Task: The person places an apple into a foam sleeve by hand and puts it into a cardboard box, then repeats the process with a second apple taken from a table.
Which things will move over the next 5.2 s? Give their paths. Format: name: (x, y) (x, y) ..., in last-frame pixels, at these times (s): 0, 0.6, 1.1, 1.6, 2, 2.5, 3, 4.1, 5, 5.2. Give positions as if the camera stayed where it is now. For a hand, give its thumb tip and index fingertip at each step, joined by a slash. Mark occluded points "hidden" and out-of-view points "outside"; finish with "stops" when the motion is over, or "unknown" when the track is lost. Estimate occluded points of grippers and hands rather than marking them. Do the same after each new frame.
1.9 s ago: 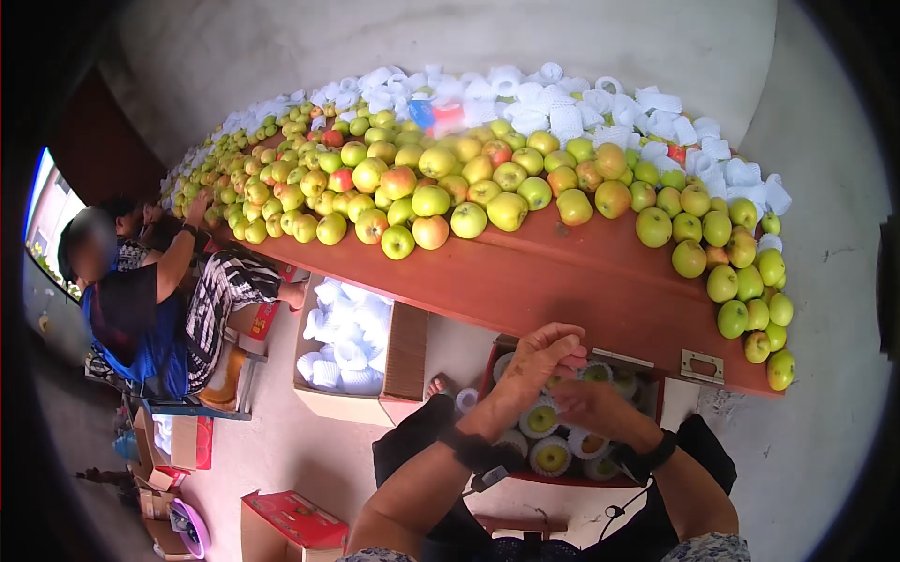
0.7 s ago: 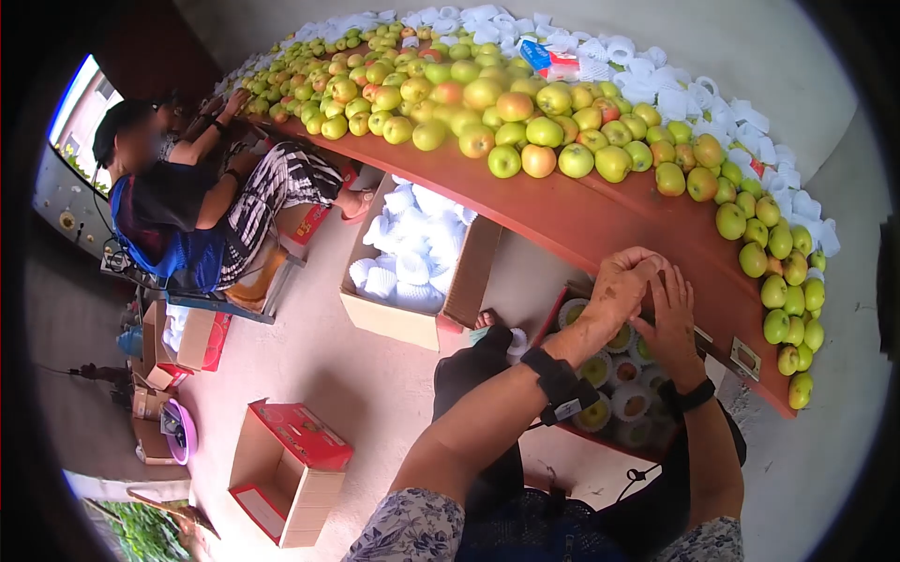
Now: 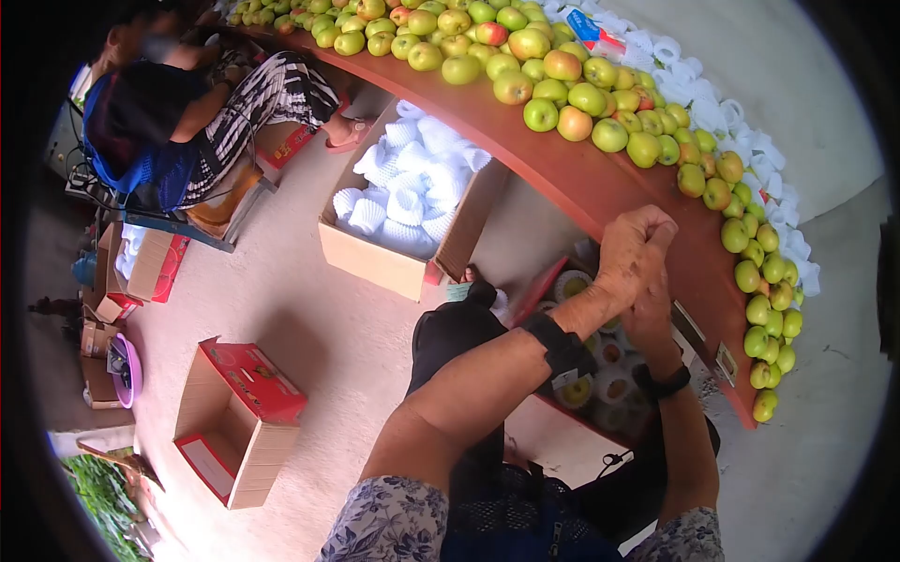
white foam net sleeve: (405, 207) (405, 207) (405, 207) (412, 202) (523, 197) (644, 230) (653, 262) (680, 289) (642, 249) (630, 236)
left hand: (670, 226)/(671, 234) (667, 214)/(668, 220) (635, 182)/(639, 191) (617, 173)/(624, 178) (606, 166)/(608, 163) (642, 209)/(640, 193) (665, 262)/(657, 238) (690, 288)/(688, 257) (650, 226)/(639, 221) (635, 213)/(626, 210)
right hand: (615, 292)/(630, 255) (468, 250)/(460, 230) (418, 250)/(412, 236) (420, 230)/(418, 207) (549, 208)/(562, 192) (669, 245)/(673, 221) (673, 276)/(680, 246) (690, 282)/(701, 280) (688, 202)/(698, 177) (660, 175)/(663, 135)

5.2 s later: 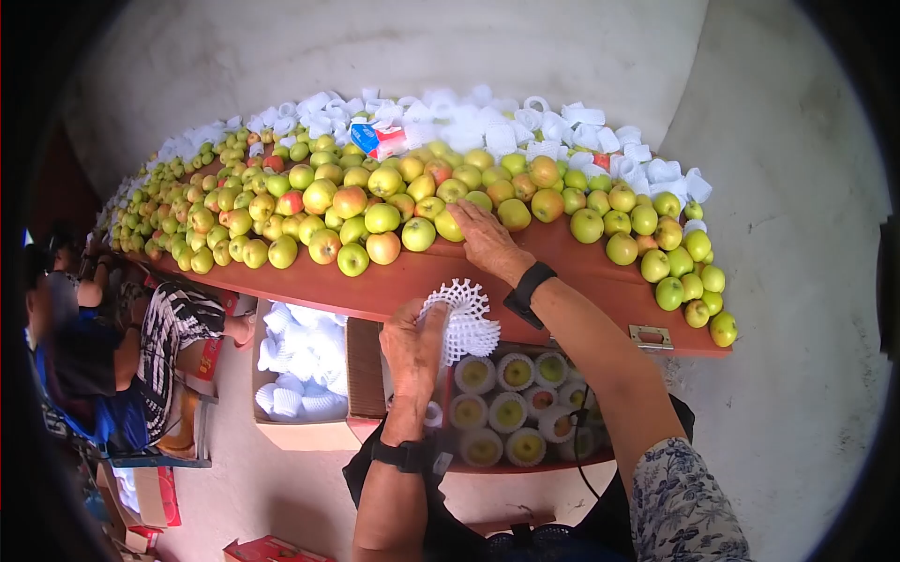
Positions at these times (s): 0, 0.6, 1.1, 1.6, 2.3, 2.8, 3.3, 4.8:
white foam net sleeve: (461, 322) (461, 321) (474, 305) (507, 299) (516, 320) (515, 313) (527, 310) (539, 316)
yellow-green apple: (451, 223) (452, 230) (529, 261) (571, 281) (543, 310) stops
left hand: (440, 310)/(436, 310) (440, 308)/(437, 306) (455, 298)/(447, 289) (486, 292)/(481, 276) (513, 297)/(510, 296) (511, 291)/(518, 299) (519, 293)/(530, 295) (538, 310)/(524, 298)
right hand: (471, 240)/(453, 204) (446, 244)/(445, 217) (530, 265)/(528, 243) (593, 272)/(566, 262) (553, 321)/(544, 284) (550, 340)/(539, 300) (559, 341)/(547, 296) (550, 336)/(544, 291)

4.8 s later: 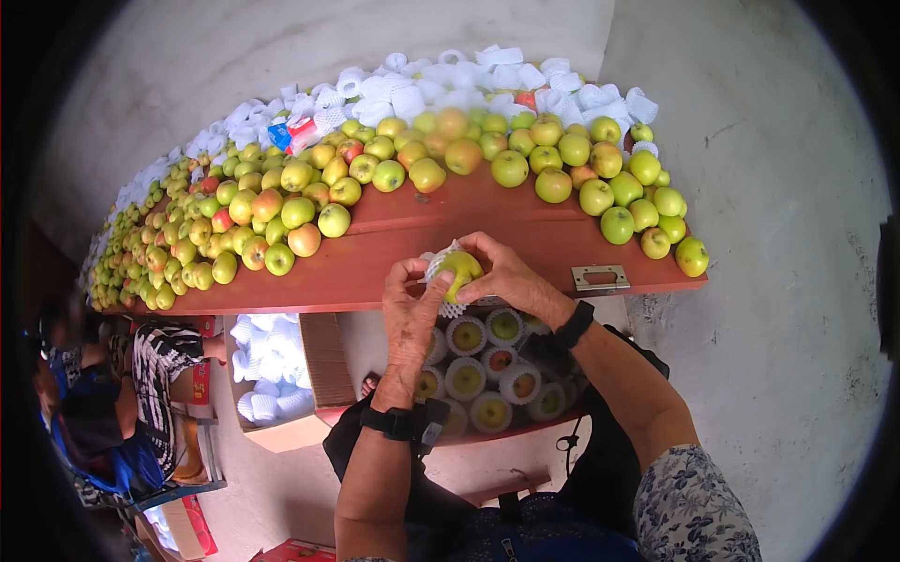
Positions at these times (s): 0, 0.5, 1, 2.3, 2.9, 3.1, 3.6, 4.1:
white foam net sleeve: (447, 278) (461, 285) (452, 271) (448, 280) (442, 265) (443, 266) (449, 266) (446, 259)
yellow-green apple: (457, 275) (459, 279) (452, 269) (449, 283) (442, 265) stops
left hand: (442, 273)/(430, 262) (463, 286)/(446, 259) (453, 269)/(435, 250) (417, 260)/(417, 263) (429, 258)/(427, 250) (432, 260)/(428, 251) (438, 262)/(429, 248) (438, 265)/(436, 239)
right hand: (460, 298)/(453, 250) (465, 303)/(459, 254) (464, 299)/(461, 239) (445, 320)/(443, 257) (450, 296)/(452, 237) (459, 288)/(458, 234) (473, 271)/(469, 229) (466, 260)/(463, 235)

